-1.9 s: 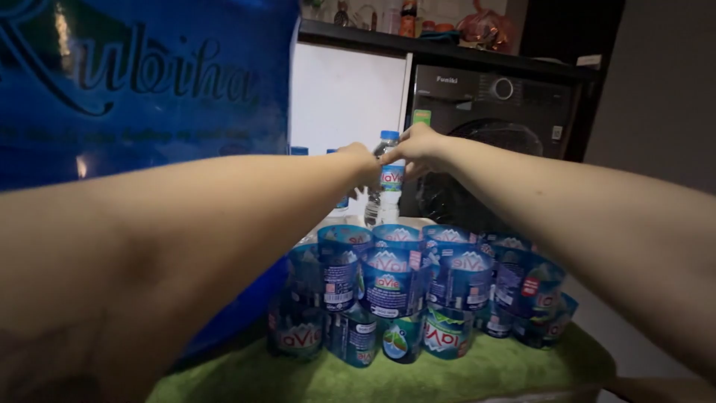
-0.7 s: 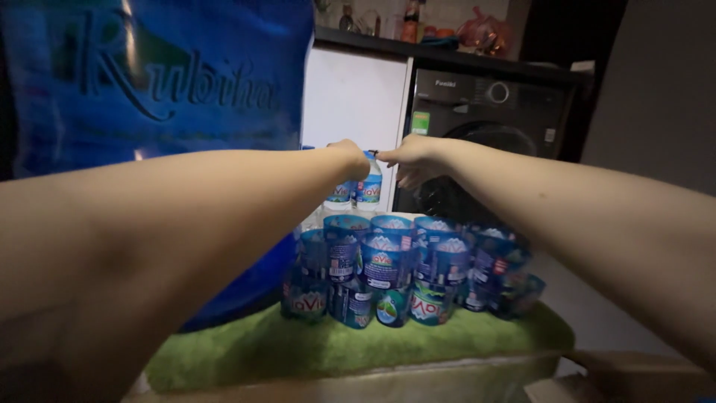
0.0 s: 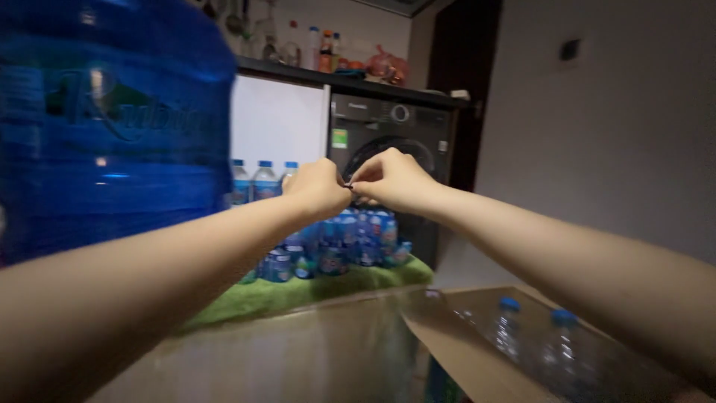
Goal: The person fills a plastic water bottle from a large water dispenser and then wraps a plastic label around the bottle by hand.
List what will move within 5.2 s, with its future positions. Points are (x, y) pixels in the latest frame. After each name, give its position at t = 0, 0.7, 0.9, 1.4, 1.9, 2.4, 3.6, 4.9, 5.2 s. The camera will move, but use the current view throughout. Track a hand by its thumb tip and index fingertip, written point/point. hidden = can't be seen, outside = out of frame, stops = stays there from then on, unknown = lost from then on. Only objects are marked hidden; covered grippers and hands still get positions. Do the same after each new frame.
clear unlabeled plastic bottle: (507, 334) (507, 334) (507, 334) (525, 347) (476, 301) (334, 273) (271, 298) outside outside
blue bottle cap: (509, 305) (509, 305) (509, 305) (521, 301) (422, 245) (280, 213) (181, 288) (180, 300) (180, 300)
left hand: (353, 186)/(340, 196) (525, 297)/(515, 282) (533, 306)/(515, 292) (529, 303)/(514, 294) (437, 243)/(423, 245) (279, 200)/(281, 202) (186, 304)/(186, 279) (44, 380)/(36, 363) (53, 382)/(32, 362)
right hand: (353, 190)/(351, 184) (569, 297)/(556, 280) (562, 317)/(546, 299) (546, 322)/(537, 308) (464, 295)/(469, 260) (328, 258)/(314, 251) (256, 314)/(262, 270) outside/(87, 384) outside/(78, 374)

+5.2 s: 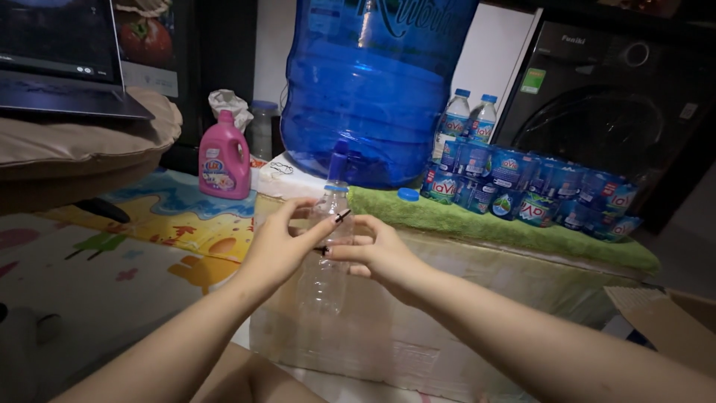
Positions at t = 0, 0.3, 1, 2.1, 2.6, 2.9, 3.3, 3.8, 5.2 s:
left hand: (343, 220)/(319, 203) (345, 221)/(318, 194) (340, 144)/(338, 138) (346, 139)/(346, 143) (347, 138)/(346, 141) stops
right hand: (324, 254)/(340, 223) (321, 245)/(332, 225) (320, 231)/(329, 229) (312, 225)/(319, 224) (322, 223)/(321, 230) (318, 218)/(321, 228) (321, 220)/(326, 232) (322, 221)/(329, 233) (325, 222)/(332, 234)

